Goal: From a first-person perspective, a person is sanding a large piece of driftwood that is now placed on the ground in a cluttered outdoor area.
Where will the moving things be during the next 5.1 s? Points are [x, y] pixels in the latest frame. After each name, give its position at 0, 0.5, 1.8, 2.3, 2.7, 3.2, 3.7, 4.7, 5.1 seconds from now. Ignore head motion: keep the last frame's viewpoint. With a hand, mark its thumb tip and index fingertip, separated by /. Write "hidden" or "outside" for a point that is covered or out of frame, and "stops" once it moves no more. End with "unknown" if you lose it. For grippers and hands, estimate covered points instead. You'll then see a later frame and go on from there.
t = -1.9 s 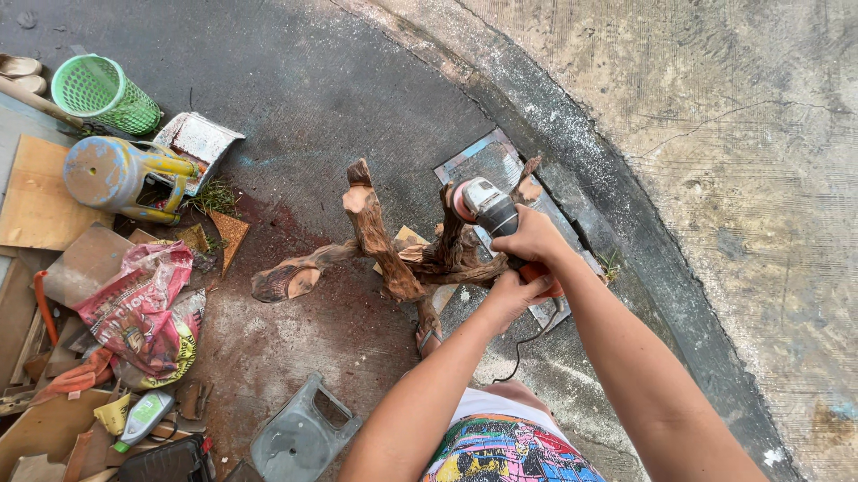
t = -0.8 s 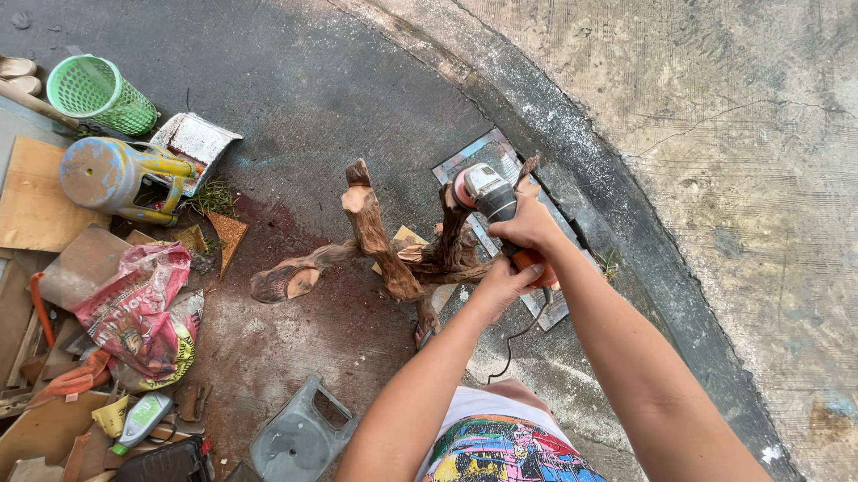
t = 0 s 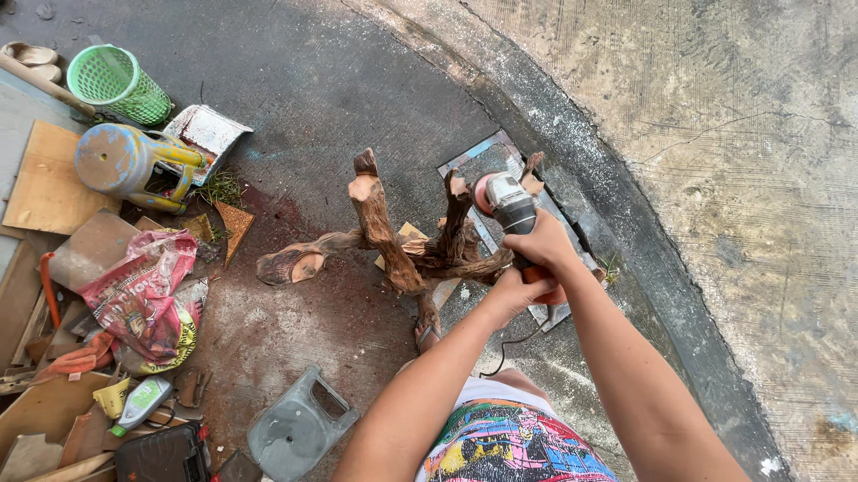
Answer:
orange and black angle grinder: [517, 218] [506, 217] [515, 210] [514, 206] [504, 208] [501, 209] [502, 208] [526, 234] [583, 310]
left hand: [569, 281]/[554, 267] [561, 276]/[550, 269] [563, 270]/[548, 260] [559, 263]/[542, 251] [555, 264]/[541, 252] [553, 264]/[541, 252] [554, 262]/[541, 250] [556, 303]/[545, 282] [569, 411]/[576, 383]
right hand: [502, 241]/[520, 230] [495, 242]/[511, 227] [502, 234]/[519, 221] [500, 229]/[518, 216] [492, 235]/[511, 218] [491, 234]/[510, 219] [488, 235]/[508, 219] [507, 255]/[528, 245] [563, 322]/[574, 316]

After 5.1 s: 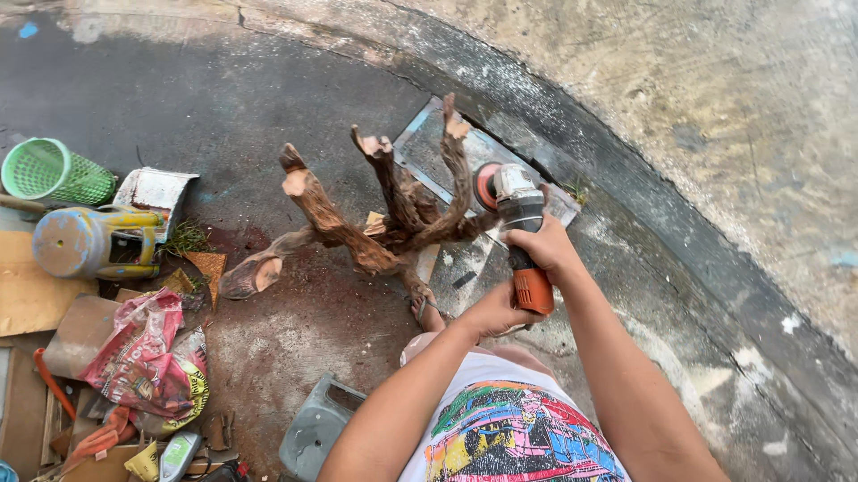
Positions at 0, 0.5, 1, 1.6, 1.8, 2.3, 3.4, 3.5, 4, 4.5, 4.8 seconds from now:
orange and black angle grinder: [521, 221] [528, 303] [534, 346] [533, 350] [521, 371] [500, 433] [578, 397] [579, 397] [576, 402] stops
left hand: [541, 319]/[541, 292] [564, 410]/[558, 371] [402, 385]/[390, 379] [402, 421]/[394, 418] [453, 441]/[447, 431] outside/[539, 449] [546, 466]/[531, 439] [545, 465]/[530, 439] [542, 469]/[527, 445] [532, 462]/[520, 441] [533, 461]/[520, 441]
right hand: [503, 236]/[514, 228] [515, 326]/[528, 308] [516, 377]/[532, 360] [528, 383]/[538, 358] [520, 408]/[527, 374] [514, 479]/[509, 429] [578, 432]/[580, 400] [579, 434]/[582, 401] [577, 440]/[582, 407] stops

